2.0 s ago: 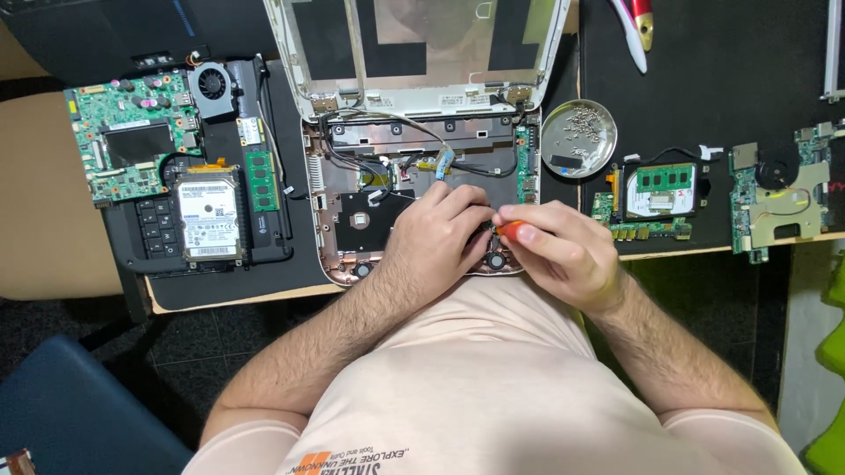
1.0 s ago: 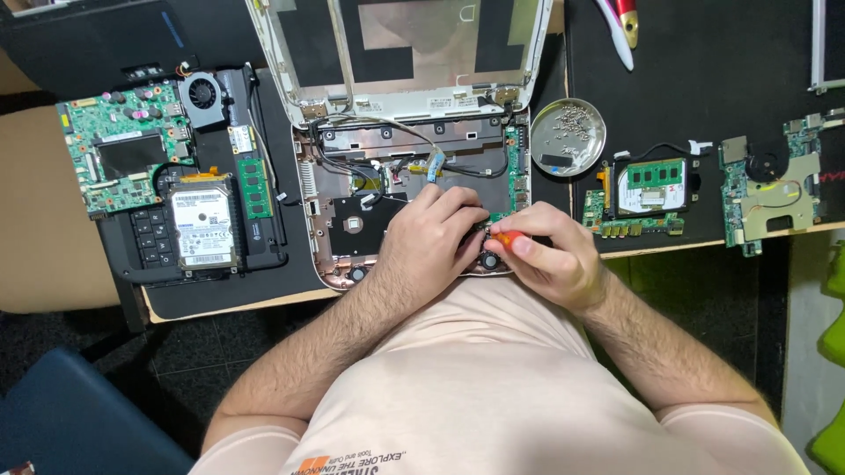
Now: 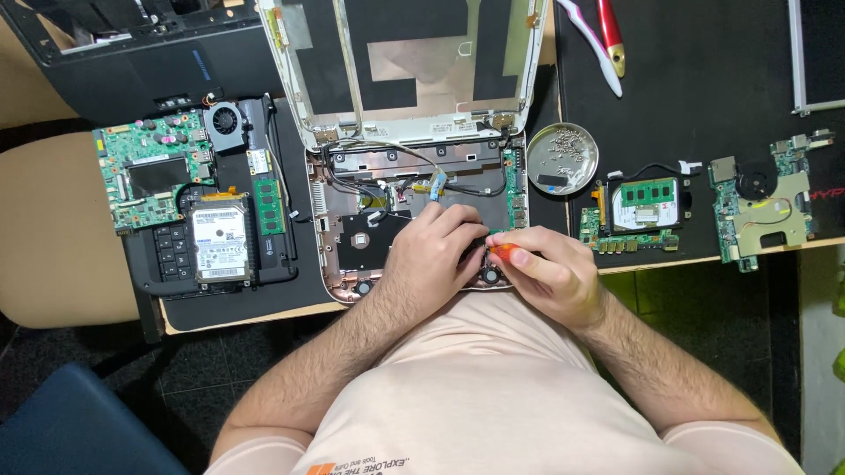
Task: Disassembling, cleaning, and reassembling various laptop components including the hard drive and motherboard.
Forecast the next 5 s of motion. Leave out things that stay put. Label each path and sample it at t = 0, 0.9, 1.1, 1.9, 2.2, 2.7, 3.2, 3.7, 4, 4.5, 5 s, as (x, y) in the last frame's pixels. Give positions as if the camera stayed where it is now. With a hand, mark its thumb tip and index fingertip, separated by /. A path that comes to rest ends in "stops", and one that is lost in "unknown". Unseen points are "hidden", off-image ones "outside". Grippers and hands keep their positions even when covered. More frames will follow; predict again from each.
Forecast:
orange-handled screwdriver: (502, 251) (529, 246) (560, 239) (585, 232) (579, 232) (611, 198) (616, 142) (594, 140) (604, 139) (597, 143) (568, 154)
left hand: (481, 246)/(481, 233) (484, 248)/(482, 235) (484, 248)/(485, 233) (486, 249)/(485, 244) (503, 246)/(509, 199) (495, 240)/(508, 179) (489, 230)/(505, 181) (490, 220)/(504, 180) (490, 220)/(504, 180) (495, 217)/(504, 181) (507, 185)/(505, 180)
right hand: (493, 252)/(504, 251) (509, 249)/(555, 231) (544, 246)/(593, 208) (575, 237)/(618, 193) (570, 234)/(612, 192) (596, 206)/(664, 162) (595, 152)/(669, 109) (573, 149)/(623, 108) (582, 146)/(639, 104) (575, 152)/(634, 106) (551, 166)/(609, 109)

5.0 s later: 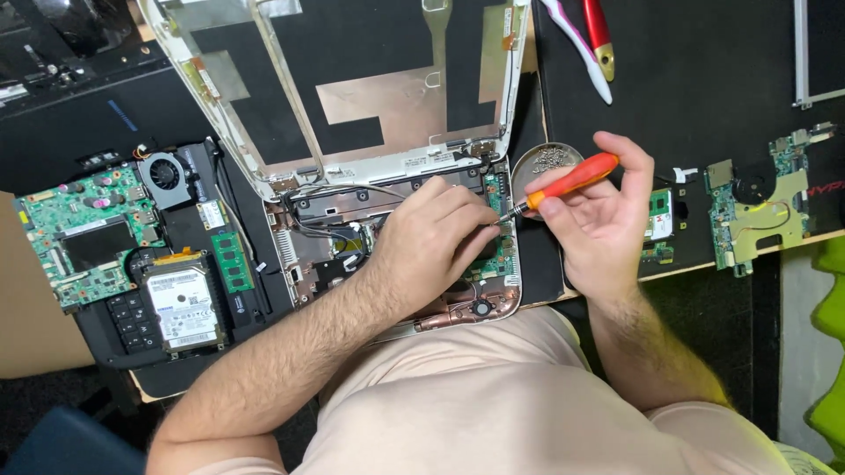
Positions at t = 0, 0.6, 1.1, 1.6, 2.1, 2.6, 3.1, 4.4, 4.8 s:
orange-handled screwdriver: (562, 185) (557, 203) (562, 177) (534, 174) (526, 174) (515, 171) (515, 165) (517, 170) (519, 172)
left hand: (498, 226)/(495, 220) (493, 223)/(487, 219) (489, 225)/(487, 198) (490, 235)/(491, 187) stops
right hand: (545, 198)/(607, 133) (534, 216)/(600, 158) (541, 186)/(603, 138) (517, 175)/(556, 145) (513, 177)/(540, 147) (500, 170)/(526, 159) (504, 168)/(525, 147) (505, 171)/(532, 158) (507, 170)/(535, 159)

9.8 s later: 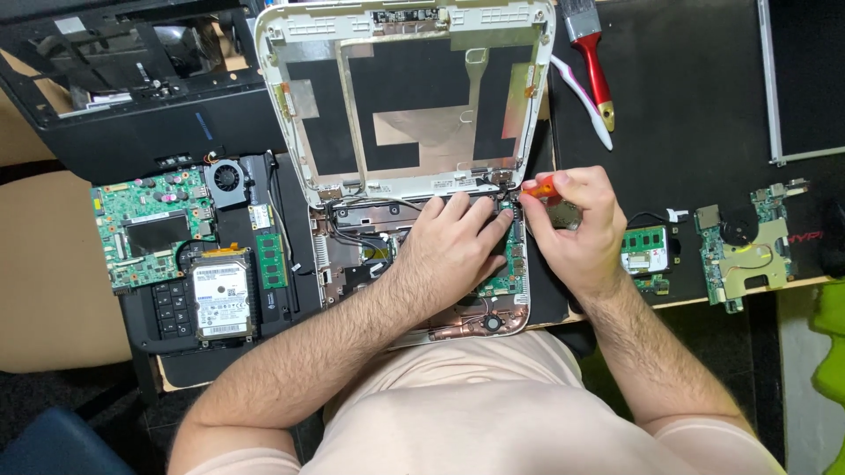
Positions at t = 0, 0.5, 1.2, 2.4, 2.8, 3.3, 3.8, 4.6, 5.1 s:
orange-handled screwdriver: (539, 189) (536, 194) (598, 252) (529, 309) (529, 307) (531, 306) (547, 311) stops
left hand: (498, 258)/(504, 215) (499, 258)/(506, 215) (463, 246)/(453, 245) (469, 300)/(460, 297) (467, 304)/(462, 299) (470, 302)/(467, 298) (480, 300)/(479, 298) stops
right hand: (527, 189)/(555, 176) (525, 195)/(551, 181) (582, 258)/(633, 213) (511, 307)/(535, 300) (511, 305)/(534, 299) (512, 305)/(536, 298) (527, 310)/(558, 304) stops

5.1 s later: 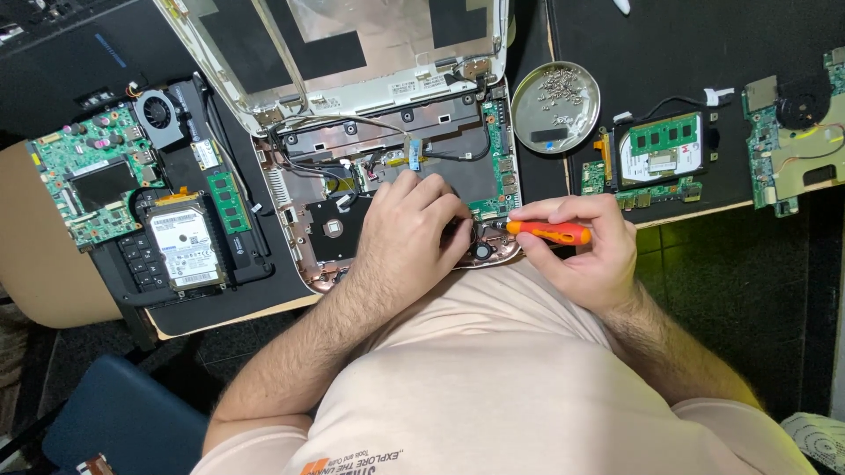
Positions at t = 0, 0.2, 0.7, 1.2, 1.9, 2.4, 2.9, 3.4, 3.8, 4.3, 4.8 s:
orange-handled screwdriver: (541, 231) (541, 230) (542, 229) (539, 228) (543, 228) (542, 229) (542, 230) (540, 232) (562, 217) (555, 202) (526, 182)
left hand: (466, 219)/(459, 220) (468, 223)/(463, 221) (465, 221)/(458, 222) (451, 227)/(444, 223) (469, 212)/(462, 211) (470, 213)/(463, 211) (467, 203)/(468, 199) (466, 202)/(470, 203) (431, 229)/(423, 230) (342, 255)/(331, 276) (339, 259)/(324, 279)
right hand: (516, 230)/(552, 223) (519, 230)/(554, 222) (520, 229)/(557, 221) (518, 229)/(553, 220) (516, 227)/(551, 220) (516, 227)/(552, 221) (516, 228)/(550, 223) (514, 228)/(548, 224) (537, 217)/(563, 190) (541, 208)/(557, 161) (535, 200)/(537, 182)

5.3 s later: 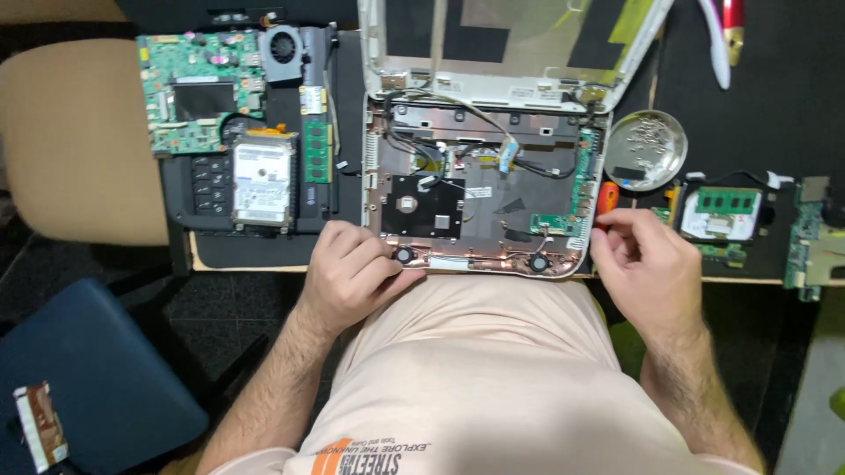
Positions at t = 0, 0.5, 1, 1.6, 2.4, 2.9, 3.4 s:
green motherboard with black patch: (201, 94) (201, 94) (201, 94) (201, 94) (212, 94) (193, 106) (191, 127)
left hand: (428, 269)/(391, 272) (428, 266)/(398, 272) (422, 267)/(403, 268) (355, 253)/(328, 273) (216, 127)/(135, 94) (205, 136)/(105, 112) (204, 163)/(97, 146)
right hand: (601, 231)/(603, 221) (599, 234)/(595, 221) (591, 237)/(594, 240) (493, 258)/(504, 258) (454, 262)/(481, 268) (461, 263)/(487, 267) (468, 267)/(490, 273)

